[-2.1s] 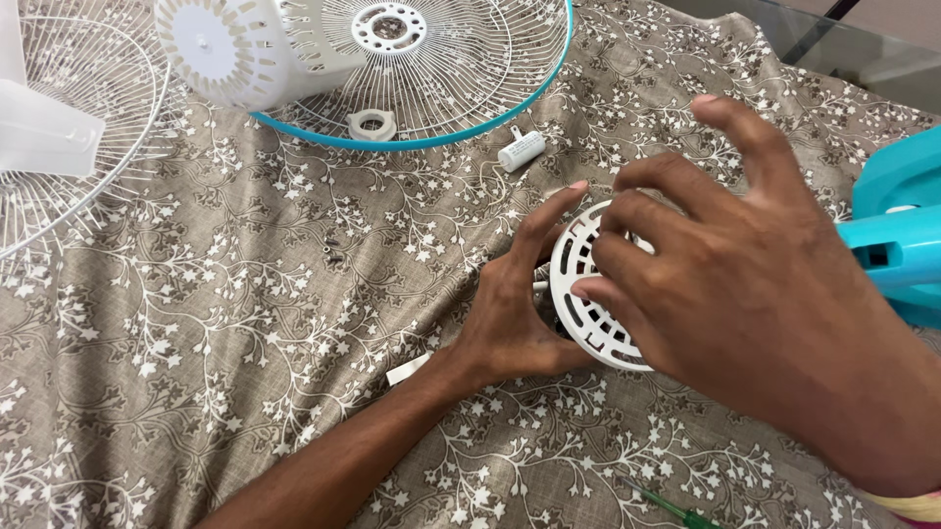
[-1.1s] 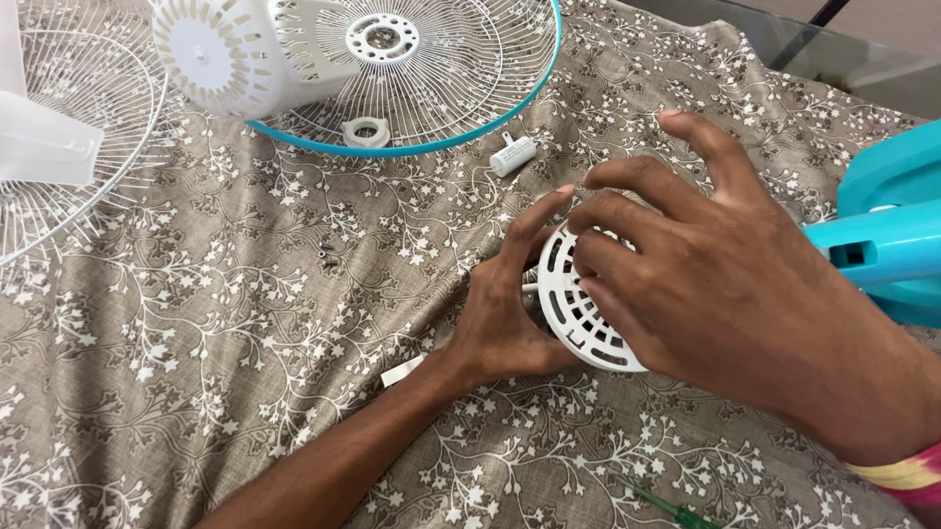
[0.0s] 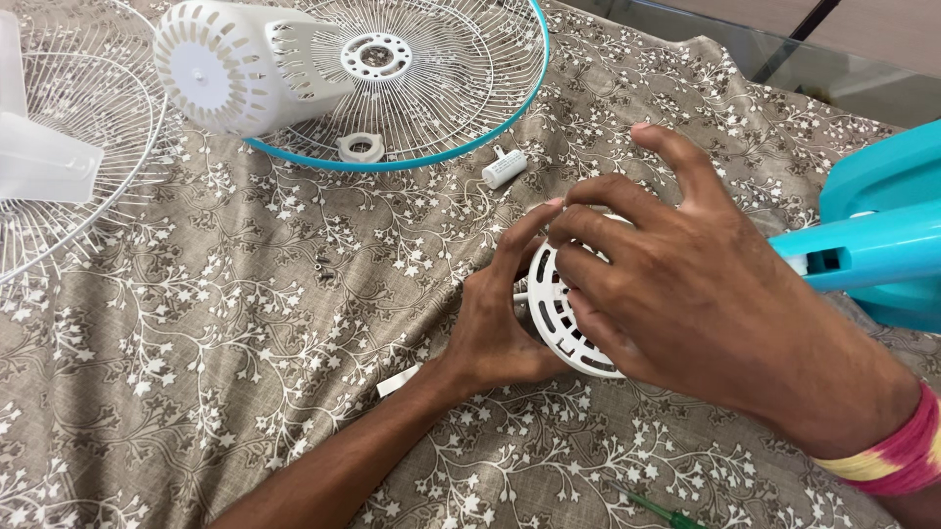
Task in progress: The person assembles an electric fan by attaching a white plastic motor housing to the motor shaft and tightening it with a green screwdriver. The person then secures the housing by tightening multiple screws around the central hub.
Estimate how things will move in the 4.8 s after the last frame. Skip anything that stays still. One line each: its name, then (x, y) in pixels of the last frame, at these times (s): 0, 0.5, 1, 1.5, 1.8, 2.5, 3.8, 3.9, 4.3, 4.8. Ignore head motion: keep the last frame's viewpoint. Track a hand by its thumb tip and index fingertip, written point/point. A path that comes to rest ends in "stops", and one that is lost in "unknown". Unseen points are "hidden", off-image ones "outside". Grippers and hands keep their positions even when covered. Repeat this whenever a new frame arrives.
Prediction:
white round motor housing on teal fan body: (565, 306) (566, 306) (604, 301) (612, 300) (616, 299) (613, 299) (624, 293) (622, 296) (625, 295) (622, 303)
green screwdriver: (665, 513) (665, 513) (665, 513) (665, 513) (665, 513) (797, 414) (686, 236) (684, 239) (684, 237) (661, 249)
left hand: (598, 348)/(550, 202) (598, 351)/(553, 202) (600, 352)/(553, 205) (608, 352)/(574, 216) (609, 352)/(576, 219) (611, 354)/(577, 222) (612, 348)/(578, 223) (611, 348)/(578, 222) (613, 349)/(582, 223) (612, 354)/(583, 230)
right hand: (578, 302)/(583, 263) (569, 295)/(577, 239) (606, 286)/(642, 243) (741, 439)/(752, 403) outside/(743, 514) (829, 450)/(826, 414) (739, 236)/(729, 178) (736, 238)/(727, 183) (739, 238)/(728, 171) (678, 257)/(710, 184)

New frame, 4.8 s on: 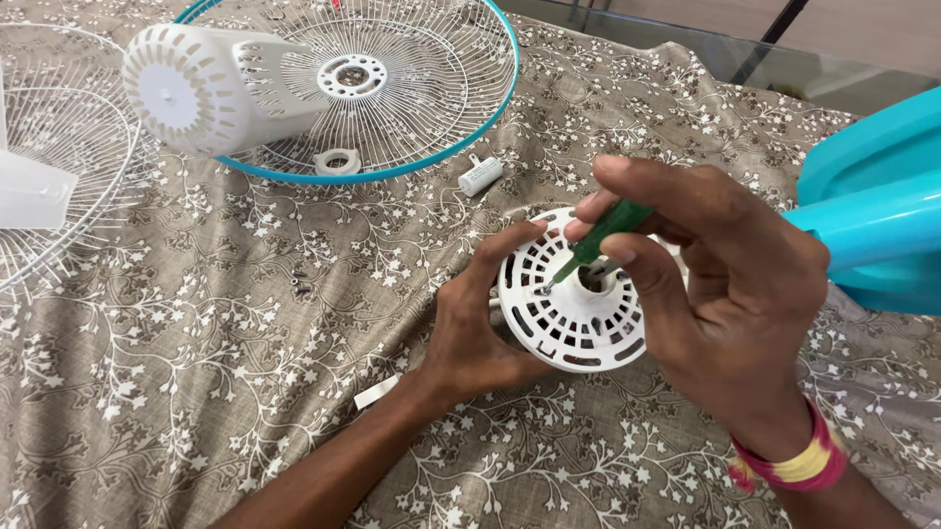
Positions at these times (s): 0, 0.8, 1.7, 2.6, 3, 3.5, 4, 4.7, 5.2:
green screwdriver: (600, 237) (605, 244) (586, 263) (590, 251) (588, 251) (605, 240) (587, 236) (588, 240) (604, 245)
left hand: (576, 350)/(534, 226) (578, 348)/(541, 230) (575, 347)/(537, 227) (593, 363)/(538, 224) (594, 363)/(537, 224) (596, 366)/(538, 226) (585, 359)/(534, 231) (574, 345)/(554, 241) (574, 342)/(552, 240)
right hand: (602, 236)/(618, 162) (598, 243)/(622, 182) (555, 285)/(568, 197) (589, 254)/(574, 198) (582, 262)/(575, 207) (595, 249)/(610, 194) (599, 259)/(575, 214) (602, 242)/(559, 218) (594, 252)/(572, 231)

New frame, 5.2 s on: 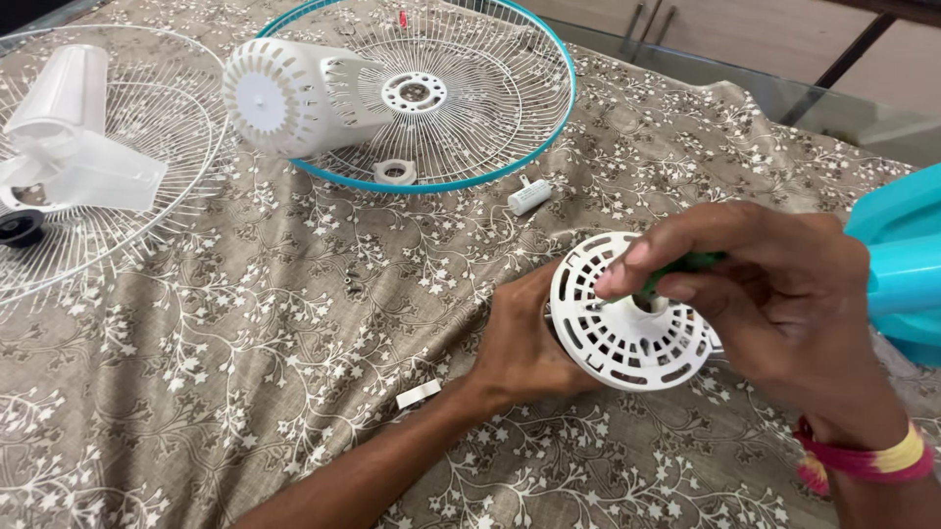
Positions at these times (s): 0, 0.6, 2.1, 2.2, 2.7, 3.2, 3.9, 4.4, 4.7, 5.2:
white round motor housing on teal fan body: (629, 316) (625, 334) (622, 336) (621, 339) (615, 328) (622, 320) (619, 303) stops
green screwdriver: (669, 270) (683, 270) (656, 260) (657, 263) (644, 262) (647, 261) (644, 227) (647, 232) (644, 232) (665, 236)
small metal screw: (595, 306) (587, 322) (587, 319) (588, 323) (586, 311) (589, 308) (586, 294) stops
left hand: (624, 363)/(605, 262) (613, 369)/(595, 267) (622, 388)/(614, 264) (621, 406)/(611, 265) (629, 402)/(601, 248) (638, 393)/(592, 228) (635, 376)/(592, 220) (634, 378)/(592, 220) (640, 377)/(589, 221) (642, 381)/(592, 225)
right hand: (663, 276)/(646, 254) (680, 259)/(700, 209) (669, 275)/(660, 174) (666, 278)/(658, 191) (624, 282)/(637, 230) (682, 256)/(663, 198) (660, 239)/(649, 178) (656, 242)/(664, 182) (640, 244)/(658, 180) (626, 229)/(666, 193)

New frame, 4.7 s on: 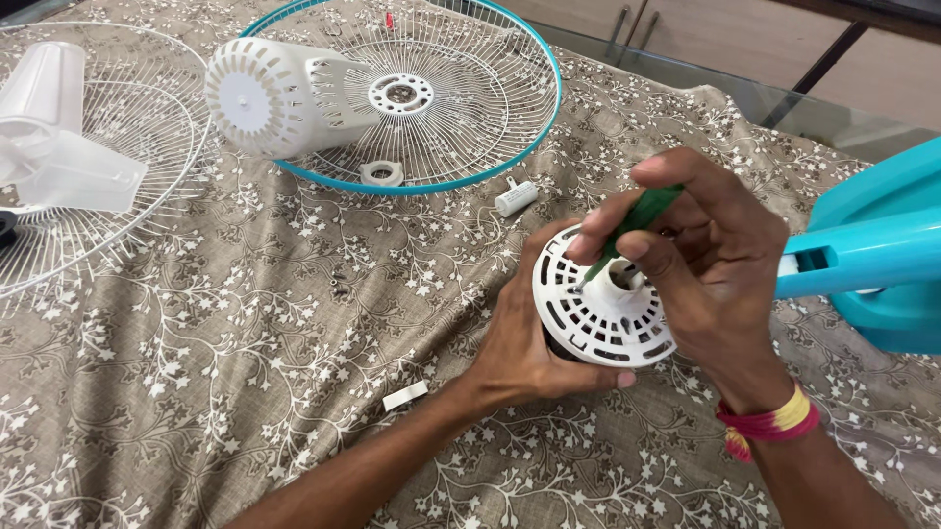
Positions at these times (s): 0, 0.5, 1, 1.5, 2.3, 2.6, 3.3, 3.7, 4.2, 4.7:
white round motor housing on teal fan body: (604, 300) (604, 302) (603, 301) (602, 300) (605, 297) (590, 304) (619, 287) (621, 290) (619, 289) (603, 250)
green screwdriver: (628, 228) (648, 233) (625, 232) (633, 238) (671, 215) (601, 256) (319, 288) (322, 296) (374, 331) (637, 345)
small metal screw: hidden hidden hidden hidden hidden hidden hidden hidden (279, 350) (453, 339)
left hand: (626, 372)/(575, 220) (628, 376)/(578, 223) (624, 376)/(575, 222) (626, 375)/(573, 222) (630, 376)/(568, 215) (614, 364)/(566, 227) (538, 355)/(544, 309) (535, 348)/(544, 316) (551, 344)/(560, 327) (598, 360)/(605, 302)
right hand: (625, 240)/(641, 177) (611, 226)/(649, 190) (629, 230)/(655, 160) (626, 240)/(659, 166) (710, 206)/(724, 149) (611, 272)/(588, 211) (350, 276)/(345, 271) (354, 284)/(330, 275) (294, 355)/(276, 341) (557, 327)/(547, 301)

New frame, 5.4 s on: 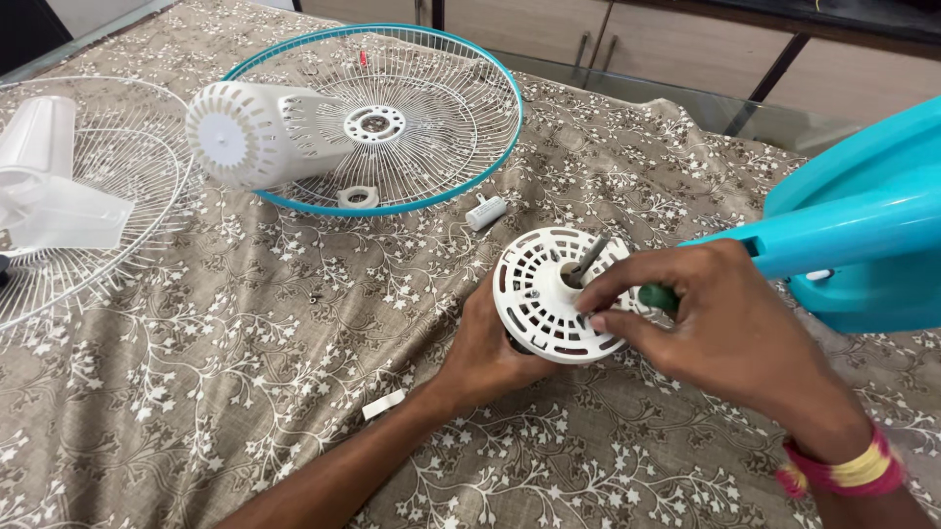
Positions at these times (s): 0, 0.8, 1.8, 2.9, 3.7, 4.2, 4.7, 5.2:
green screwdriver: (657, 298) (624, 324) (616, 328) (617, 330) (622, 324) (635, 325) (623, 327) (606, 330)
left hand: (574, 361)/(550, 264) (570, 358)/(546, 267) (582, 350)/(513, 216) (581, 354)/(515, 221) stops
right hand: (601, 327)/(589, 305) (634, 329)/(579, 303) (619, 337)/(593, 296) (606, 334)/(589, 303) (628, 325)/(590, 293) (627, 332)/(592, 301) (603, 327)/(594, 294) (594, 329)/(581, 294)

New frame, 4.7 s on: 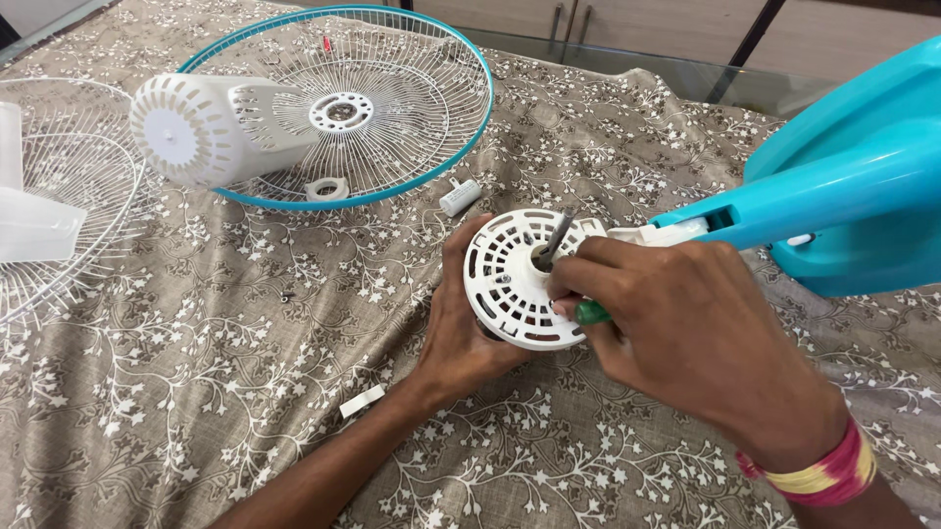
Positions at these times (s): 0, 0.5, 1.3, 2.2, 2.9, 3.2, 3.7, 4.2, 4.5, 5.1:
green screwdriver: (591, 312) (575, 316) (626, 303) (612, 305) (601, 301) (610, 306) (607, 306) (606, 308) (623, 291) (596, 309)
right hand: (571, 313)/(560, 279) (561, 315)/(548, 280) (589, 365)/(573, 290) (580, 322)/(564, 295) (573, 316)/(571, 287) (574, 323)/(562, 301) (593, 313)/(552, 289) (597, 309)/(553, 298) (580, 310)/(558, 292) (575, 306)/(571, 288)

